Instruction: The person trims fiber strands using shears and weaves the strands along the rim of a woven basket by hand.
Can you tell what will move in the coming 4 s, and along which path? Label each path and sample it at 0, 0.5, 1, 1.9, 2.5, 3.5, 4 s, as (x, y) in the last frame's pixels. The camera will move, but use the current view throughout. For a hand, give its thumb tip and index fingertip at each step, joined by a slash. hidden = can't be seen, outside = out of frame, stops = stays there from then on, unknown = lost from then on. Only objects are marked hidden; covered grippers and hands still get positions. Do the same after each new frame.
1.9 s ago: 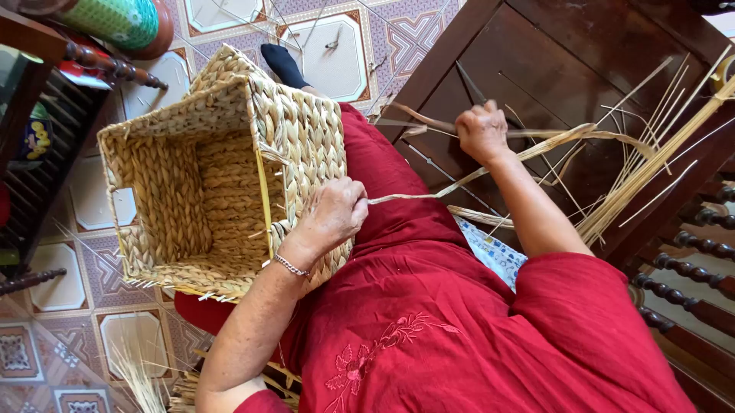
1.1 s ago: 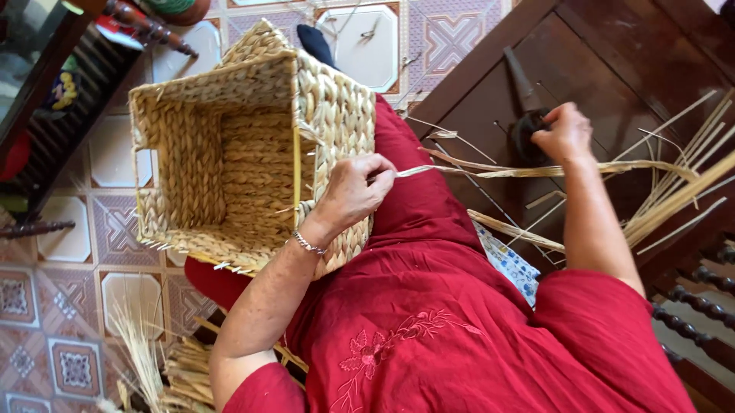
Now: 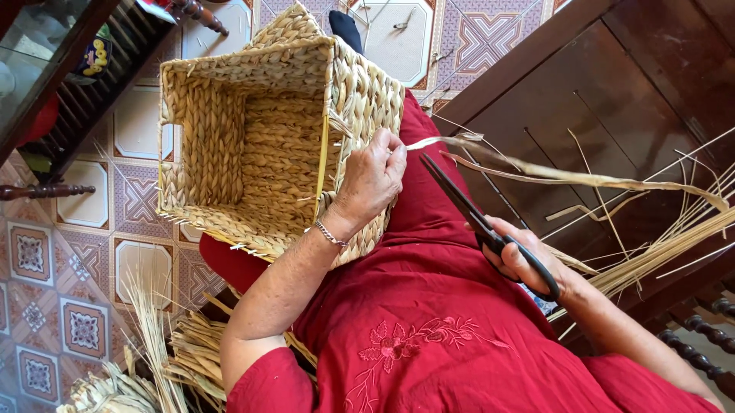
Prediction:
rectangular woven basket: (279, 151) (272, 153) (277, 159) (280, 155) (279, 155) (267, 152) (254, 148)
black-handled shears: (488, 233) (487, 206) (523, 103) (562, 68) stops
flat pale fiber strand: (528, 169) (517, 154) (517, 154) (517, 154) (508, 147) (425, 131) (419, 129)
left hand: (402, 146)/(398, 151) (441, 183)/(429, 175) (337, 125)/(340, 110) (333, 125)/(320, 127) (318, 122)/(325, 123) (329, 127)/(331, 113) (323, 119)/(331, 108)
right hand: (509, 247)/(471, 219) (500, 213)/(479, 216) (518, 124)/(537, 107) (558, 97)/(571, 74) (421, 105)/(420, 101) (353, 115)/(362, 123) (343, 113)/(351, 120)

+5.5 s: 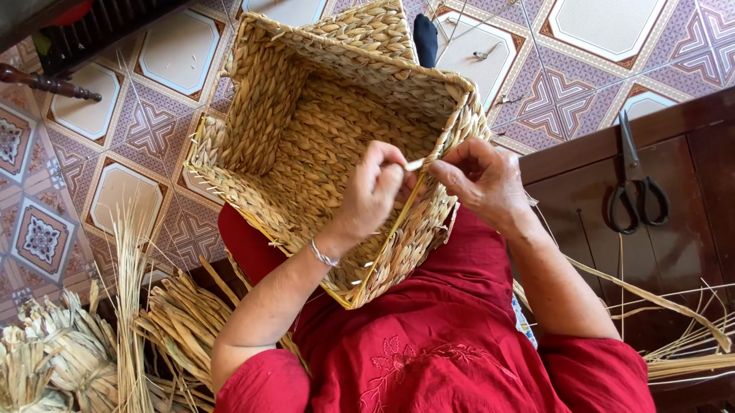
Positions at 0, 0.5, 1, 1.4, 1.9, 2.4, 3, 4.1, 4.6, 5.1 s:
flat pale fiber strand: (442, 164) (446, 166) (443, 192) (427, 233) (432, 233) (301, 143) (432, 187) (360, 128) (343, 112) (402, 171)
left hand: (398, 164)/(405, 165) (426, 169)/(415, 164) (430, 179)/(420, 181) (443, 211)/(421, 171) (394, 201)/(383, 188) (362, 160)/(365, 179) (431, 177)/(422, 175) (403, 170)/(409, 184) (401, 190)/(402, 190) (432, 177)/(419, 184)
right hand: (436, 163)/(448, 166) (455, 175)/(465, 172) (443, 213)/(462, 219) (422, 261)/(431, 254) (426, 206)/(417, 180) (435, 189)/(433, 196) (456, 185)/(459, 196) (603, 138)/(539, 165) (424, 189)/(415, 196) (441, 218)/(454, 232)

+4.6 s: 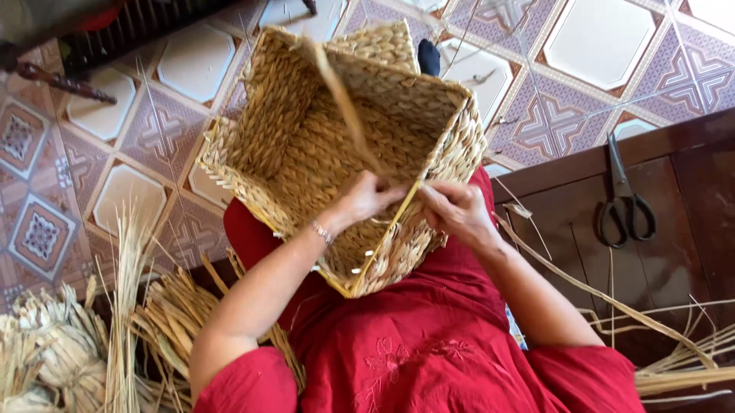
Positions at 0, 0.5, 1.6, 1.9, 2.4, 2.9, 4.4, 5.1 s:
flat pale fiber strand: (350, 120) (404, 175) (419, 263) (383, 181) (363, 174) (433, 208) (354, 234) (421, 218)
left hand: (402, 193)/(403, 194) (432, 177)/(419, 183) (387, 189)/(392, 193) (362, 189)/(362, 195) (353, 179)/(338, 182) (416, 191)/(411, 188) (355, 197)/(356, 199) (429, 191)/(407, 189)
right hand: (424, 190)/(415, 197) (439, 218)/(451, 232) (466, 278)/(432, 320) (447, 218)/(427, 209) (424, 209)/(428, 214) (448, 240)/(458, 242) (414, 205)/(404, 207) (422, 239)/(437, 236)

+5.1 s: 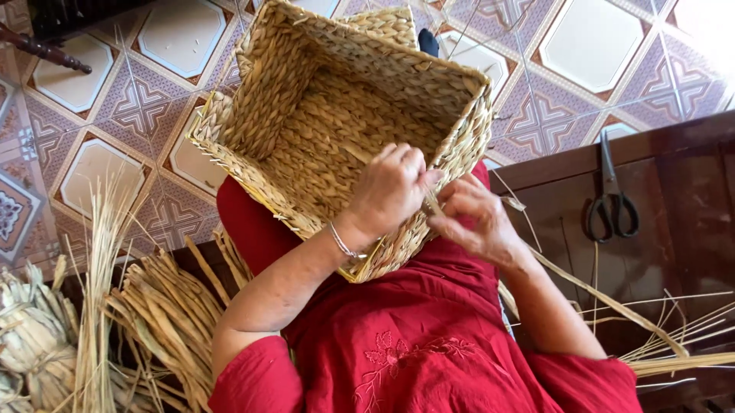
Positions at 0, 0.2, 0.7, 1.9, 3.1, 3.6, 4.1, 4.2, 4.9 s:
rectangular woven basket: (341, 135) (344, 131) (345, 136) (346, 135) (344, 137) (344, 135) (342, 135) (342, 136) (342, 115)
flat pale fiber strand: (431, 201) (437, 206) (451, 288) (396, 156) (365, 230) (348, 108) (417, 190) (420, 190) (450, 161)
left hand: (441, 173)/(418, 171) (437, 168)/(427, 170) (429, 222)/(427, 186) (390, 185)/(383, 178) (377, 202)/(368, 202) (379, 193)/(375, 189) (426, 181)/(418, 178) (425, 173)/(419, 177) (435, 136)/(435, 140)
right hand: (431, 222)/(446, 220) (436, 238)/(454, 232) (465, 357)/(470, 331) (430, 233)/(450, 233) (411, 199)/(391, 196) (419, 211)/(424, 198) (415, 208)/(422, 200) (418, 205)/(424, 196) (468, 183)/(466, 182)

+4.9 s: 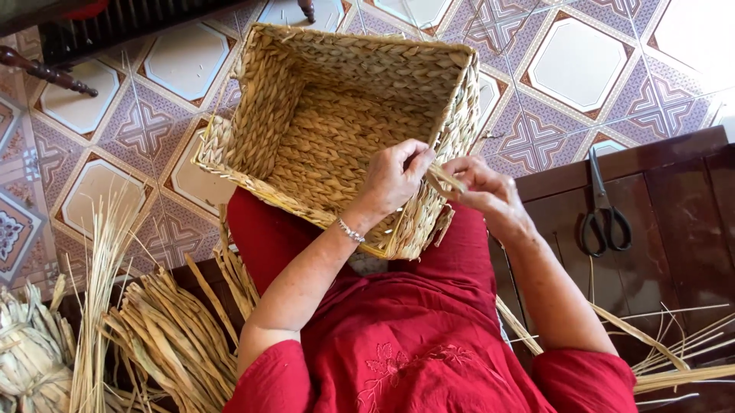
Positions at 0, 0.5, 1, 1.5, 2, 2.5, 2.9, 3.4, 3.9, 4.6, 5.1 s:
rectangular woven basket: (342, 138) (347, 134) (356, 139) (351, 141) (351, 140) (348, 137) (349, 138) (354, 137) (357, 137) (355, 139) (362, 138)
flat pale fiber strand: (446, 180) (498, 206) (546, 239) (346, 123) (351, 159) (438, 179) (458, 185) (494, 190) (489, 219) (492, 236) (422, 280)
left hand: (430, 156)/(431, 160) (425, 174)/(422, 154) (417, 184)/(417, 160) (392, 189)/(384, 189) (392, 178)/(382, 187) (423, 182)/(417, 174) (417, 185)/(414, 180) (424, 176)/(420, 172) (427, 174)/(421, 178) (433, 185)/(426, 170) (418, 194)/(415, 179)
right hand: (463, 200)/(461, 199) (509, 214)/(519, 215) (423, 267)/(419, 264) (435, 169)/(420, 154) (430, 177)/(434, 175) (454, 187)/(460, 182) (472, 189)/(485, 182) (517, 198)/(520, 193) (508, 238)/(513, 239) (513, 253)/(516, 258) (443, 254)/(449, 260)

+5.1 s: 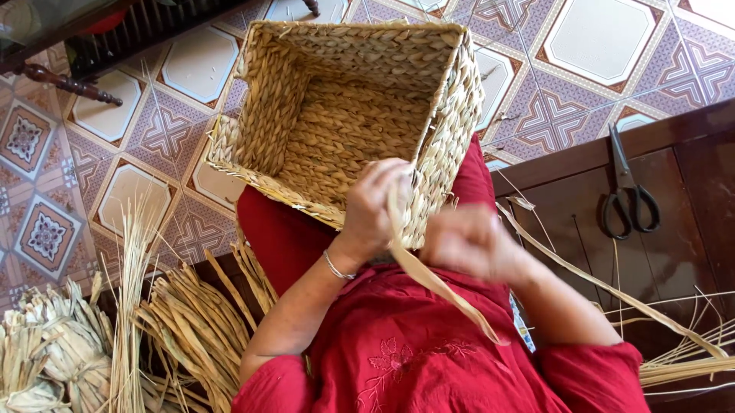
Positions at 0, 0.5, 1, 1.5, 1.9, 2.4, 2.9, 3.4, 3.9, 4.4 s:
flat pale fiber strand: (416, 270) (317, 112) (417, 164) (444, 188) (404, 270) (307, 152) (310, 149) (297, 146) (295, 144) (307, 139)
left hand: (408, 183)/(406, 168) (401, 164)/(398, 173) (413, 177)/(406, 162) (414, 178)/(407, 165) (403, 172)/(401, 161) (305, 142)/(306, 133) (277, 131)/(212, 108) (257, 147)/(253, 121) (255, 138)/(252, 116) (274, 129)/(288, 129)
right hand: (433, 243)/(442, 248) (419, 166)/(403, 158) (422, 168)/(430, 163) (446, 216)/(464, 211) (429, 262)/(423, 257) (419, 163)/(431, 157) (416, 173)/(429, 168) (418, 175)/(427, 166) (418, 186)/(432, 166) (416, 181)/(424, 166)

